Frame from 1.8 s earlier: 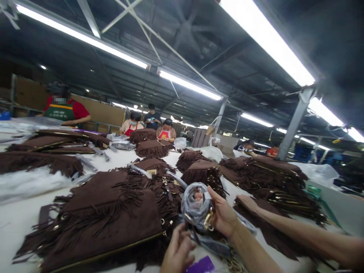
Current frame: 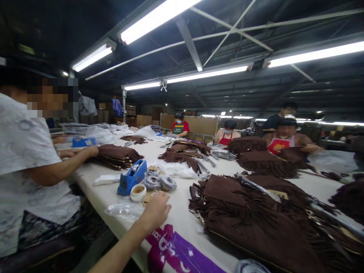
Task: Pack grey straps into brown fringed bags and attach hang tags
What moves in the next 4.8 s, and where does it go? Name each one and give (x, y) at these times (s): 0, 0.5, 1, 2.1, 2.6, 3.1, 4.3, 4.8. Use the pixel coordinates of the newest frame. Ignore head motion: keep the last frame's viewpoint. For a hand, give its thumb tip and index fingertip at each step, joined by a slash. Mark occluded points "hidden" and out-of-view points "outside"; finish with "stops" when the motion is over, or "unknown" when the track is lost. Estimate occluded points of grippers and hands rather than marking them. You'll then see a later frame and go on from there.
thin hang tag string: hidden hidden (158, 206) (214, 221) (241, 269) outside hidden hidden
left hand: (171, 208)/(173, 204) (156, 206)/(162, 205) (158, 207)/(164, 207) (158, 213)/(164, 207) (234, 241)/(236, 262) (257, 264)/(262, 253) (233, 198)/(230, 206) (225, 201)/(223, 202)

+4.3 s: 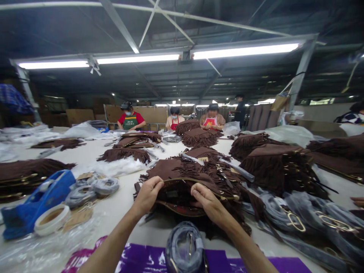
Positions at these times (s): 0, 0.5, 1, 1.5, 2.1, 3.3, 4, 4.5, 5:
coiled grey strap with gold clasps: (185, 249) (185, 249) (185, 249) (185, 249) (185, 249) (185, 249) (168, 232) (156, 220) (160, 223)
brown fringed bag with gold zipper: (182, 188) (181, 189) (180, 188) (178, 186) (179, 184) (185, 187) (187, 190) (189, 189) (191, 189)
left hand: (163, 182)/(162, 190) (163, 186)/(161, 187) (160, 184)/(160, 184) (160, 184)/(158, 184) (155, 184)/(153, 181) (166, 186)/(165, 189) (193, 230)/(192, 235) (160, 192)/(160, 198) (162, 197)/(163, 192)
right hand: (191, 191)/(193, 198) (180, 189)/(180, 197) (173, 194)/(174, 201) (169, 193)/(171, 200) (157, 191)/(159, 198) (163, 189)/(162, 193) (168, 190)/(168, 196) (169, 199)/(169, 203) (168, 200)/(171, 203)

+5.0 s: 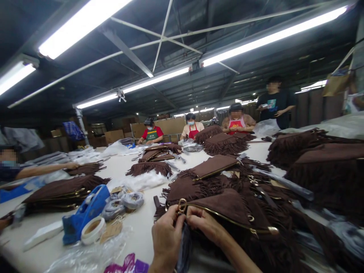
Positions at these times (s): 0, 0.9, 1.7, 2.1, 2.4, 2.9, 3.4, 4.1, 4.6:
coiled grey strap with gold clasps: (184, 246) (184, 249) (187, 254) (192, 253) (191, 252) (187, 258) stops
brown fringed bag with gold zipper: (216, 209) (220, 208) (220, 207) (217, 208) (214, 206) (214, 206) (207, 203) stops
left hand: (183, 215)/(184, 209) (179, 213)/(180, 209) (181, 217)/(185, 204) (178, 215)/(182, 220) (177, 209)/(175, 216) (182, 199)/(178, 200) (191, 211)/(189, 211) (189, 212)/(188, 219) (187, 214)/(190, 217)
right hand: (189, 221)/(193, 224) (192, 219)/(195, 222) (188, 219)/(193, 223) (189, 221)/(189, 219) (189, 212)/(187, 207) (192, 220)/(190, 211) (193, 209)/(192, 211) (181, 208)/(183, 212) (187, 202)/(189, 210)

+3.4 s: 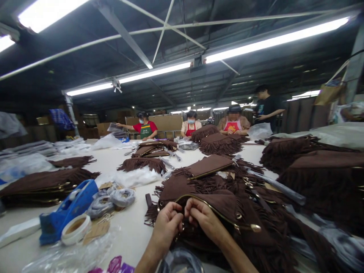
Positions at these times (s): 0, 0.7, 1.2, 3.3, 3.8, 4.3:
coiled grey strap with gold clasps: (181, 262) (181, 262) (181, 262) (181, 267) (200, 248) hidden
brown fringed bag with gold zipper: (206, 203) (206, 203) (206, 203) (210, 217) (207, 216) (215, 220)
left hand: (186, 213)/(184, 212) (184, 213)/(182, 221) (181, 216)/(184, 218) (186, 218)/(188, 222) (175, 213)/(180, 219) (190, 244)/(200, 251)
right hand: (188, 211)/(187, 213) (176, 210)/(177, 213) (183, 204)/(183, 211) outside (215, 261)/(210, 262) (266, 255)/(240, 237)

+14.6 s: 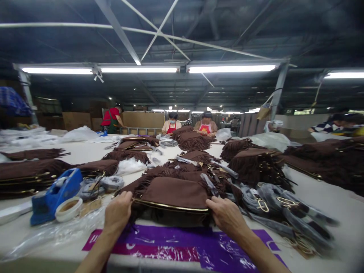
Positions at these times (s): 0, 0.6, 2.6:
left hand: (131, 201)/(133, 203) (160, 202)/(161, 207) (96, 207)/(94, 217)
right hand: (214, 208)/(208, 211) (239, 264)/(228, 253) (130, 226)/(124, 237)

